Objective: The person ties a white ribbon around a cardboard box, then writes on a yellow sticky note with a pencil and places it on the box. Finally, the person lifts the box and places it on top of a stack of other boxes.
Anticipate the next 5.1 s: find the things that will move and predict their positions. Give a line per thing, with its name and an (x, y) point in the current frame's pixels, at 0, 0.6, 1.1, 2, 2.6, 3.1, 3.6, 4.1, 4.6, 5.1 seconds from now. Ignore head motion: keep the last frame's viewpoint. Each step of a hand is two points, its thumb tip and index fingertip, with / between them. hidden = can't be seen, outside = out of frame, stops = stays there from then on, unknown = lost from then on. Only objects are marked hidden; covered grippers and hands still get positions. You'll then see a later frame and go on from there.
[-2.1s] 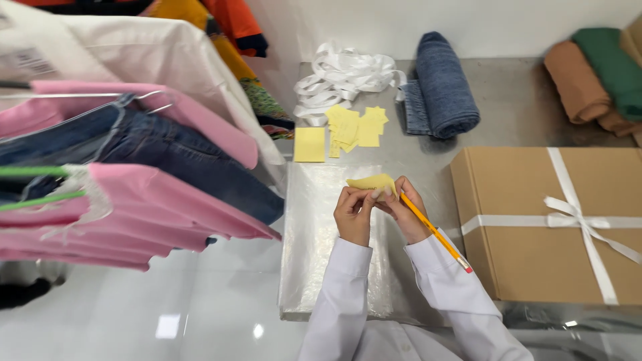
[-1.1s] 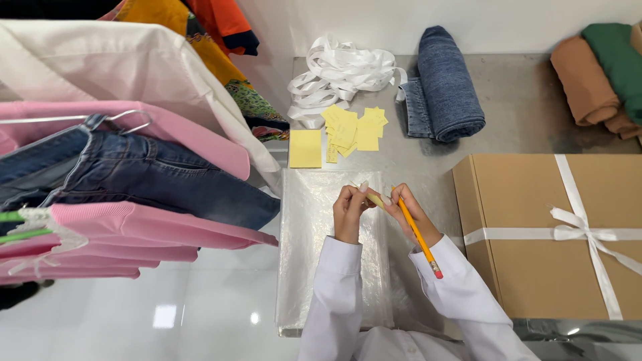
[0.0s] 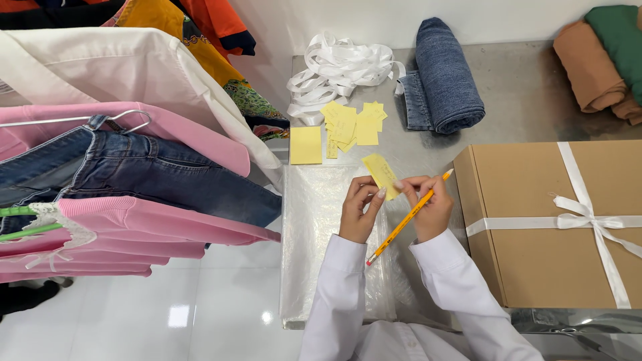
orange pencil with eraser: (407, 219) (425, 231) (470, 207) (436, 202) (464, 237) (605, 298) outside outside outside outside
yellow sticky note: (382, 175) (384, 176) (419, 162) (413, 160) (406, 211) (548, 253) outside outside outside outside
yellow sticky note: (379, 174) (369, 173) (358, 171) (363, 135) stops
left hand: (382, 191)/(385, 195) (386, 193)/(387, 197) (356, 188)/(357, 192) (363, 141)/(366, 145) (387, 215)/(383, 197) (547, 271)/(538, 237) outside outside outside outside
right hand: (400, 182)/(421, 196) (396, 186)/(410, 194) (429, 168)/(440, 180) (423, 174)/(438, 178) (434, 201)/(462, 202) (569, 249)/(612, 247) outside outside outside outside

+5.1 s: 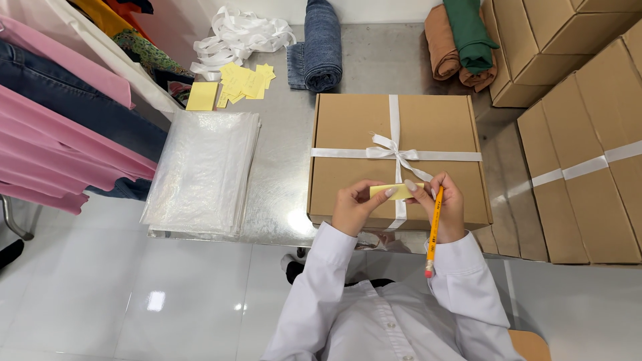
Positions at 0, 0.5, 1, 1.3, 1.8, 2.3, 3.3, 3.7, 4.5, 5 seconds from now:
orange pencil with eraser: (435, 227) (433, 226) (426, 224) (431, 229) (420, 230) (439, 229) (410, 209) (418, 189) (469, 168) (462, 168)
yellow sticky note: (395, 192) (398, 187) (398, 190) (395, 196) (391, 196) (384, 187) (365, 163) (336, 141) (448, 149) (456, 148)
left hand: (391, 194)/(386, 185) (392, 187)/(387, 181) (383, 182)/(383, 180) (380, 187)/(383, 188) (386, 190)/(382, 188) (368, 185)/(371, 180) (365, 165)/(373, 159) (333, 149)/(338, 146) (415, 156)/(415, 151) (427, 166)/(430, 163)
right hand: (413, 184)/(434, 191) (409, 188)/(431, 191) (405, 186)/(429, 191) (402, 190)/(428, 197) (398, 188)/(424, 198) (412, 179)/(432, 188) (390, 164)/(412, 176) (411, 157)/(424, 166) (459, 151)/(481, 156) (455, 155)/(476, 159)

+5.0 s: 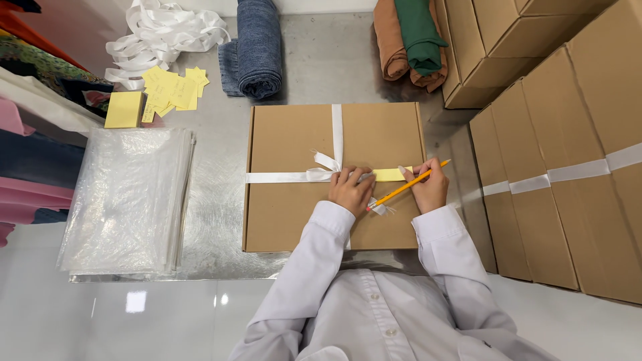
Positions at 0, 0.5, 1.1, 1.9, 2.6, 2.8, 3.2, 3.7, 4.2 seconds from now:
orange pencil with eraser: (408, 185) (414, 184) (415, 180) (410, 179) (390, 200) (389, 202) (446, 181) (438, 163) (433, 173)
yellow sticky note: (392, 174) (393, 171) (393, 169) (390, 169) (393, 166) (393, 168) (379, 165) stops
left hand: (372, 184)/(374, 181) (373, 183)/(373, 181) (376, 176)/(371, 170) (378, 176)/(375, 167) (377, 175)/(376, 167) (378, 175)/(376, 166) (377, 175)/(376, 166) (376, 178)/(375, 161) (372, 175)/(361, 159)
right hand: (401, 170)/(422, 174) (405, 171)/(426, 171) (409, 167)/(430, 170) (404, 165)/(421, 169) (383, 177)/(396, 182) (384, 189)/(397, 190) (448, 160)/(429, 161) (384, 158)/(395, 164) (382, 160)/(391, 165)

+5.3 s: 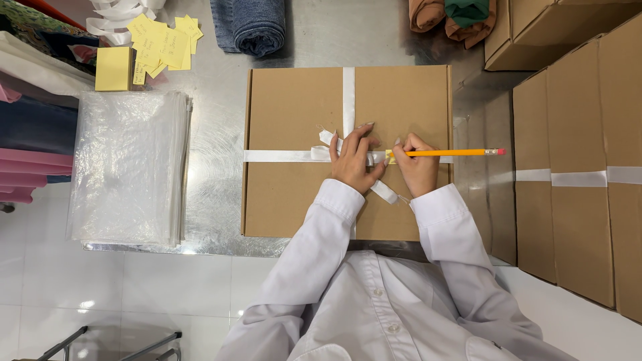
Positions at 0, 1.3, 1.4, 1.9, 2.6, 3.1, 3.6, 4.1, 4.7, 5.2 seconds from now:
orange pencil with eraser: (447, 152) (449, 154) (450, 153) (451, 153) (452, 155) (454, 154) (457, 155) stops
right hand: (401, 144)/(406, 157) (403, 146)/(408, 157) (402, 145)/(407, 157) (401, 147)/(405, 157) (403, 145)/(408, 157) (405, 146)/(409, 158) (408, 145)/(412, 156) (409, 147)/(412, 159) (411, 144)/(415, 158) (414, 145)/(418, 157)

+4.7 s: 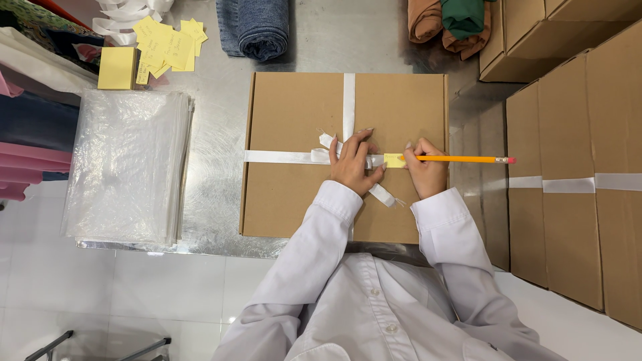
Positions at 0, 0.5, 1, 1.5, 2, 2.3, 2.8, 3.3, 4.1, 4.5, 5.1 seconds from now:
orange pencil with eraser: (456, 158) (457, 160) (459, 159) (463, 159) (473, 161) (472, 164) (467, 166) (471, 166) (486, 169) (450, 164) (444, 166)
right hand: (408, 148)/(412, 161) (411, 149)/(415, 161) (412, 149)/(415, 162) (414, 151)/(418, 161) (423, 149)/(426, 158) (422, 151)/(426, 161) (421, 149)/(425, 161) (425, 149)/(426, 161) (435, 147)/(437, 160) (400, 153)/(405, 166) (399, 154)/(404, 167)

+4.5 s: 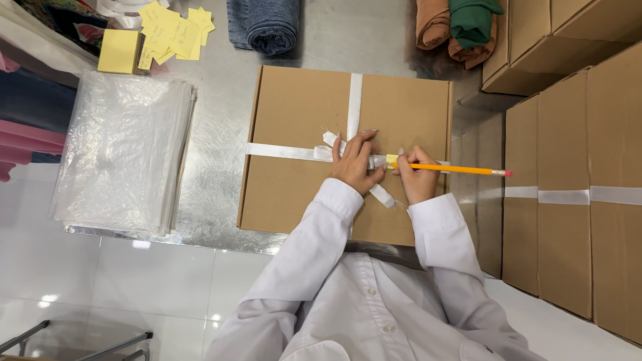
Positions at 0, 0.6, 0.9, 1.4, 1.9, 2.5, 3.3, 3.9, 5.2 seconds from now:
orange pencil with eraser: (450, 168) (444, 170) (446, 170) (449, 167) (459, 167) (457, 167) (475, 173) (463, 170) (464, 171)
right hand: (401, 155)/(406, 168) (400, 156)/(404, 169) (397, 155)/(401, 168) (401, 157)/(405, 168) (408, 154)/(413, 167) (407, 154)/(411, 167) (419, 148)/(427, 160) (412, 153)/(418, 167) (416, 158)/(420, 169)

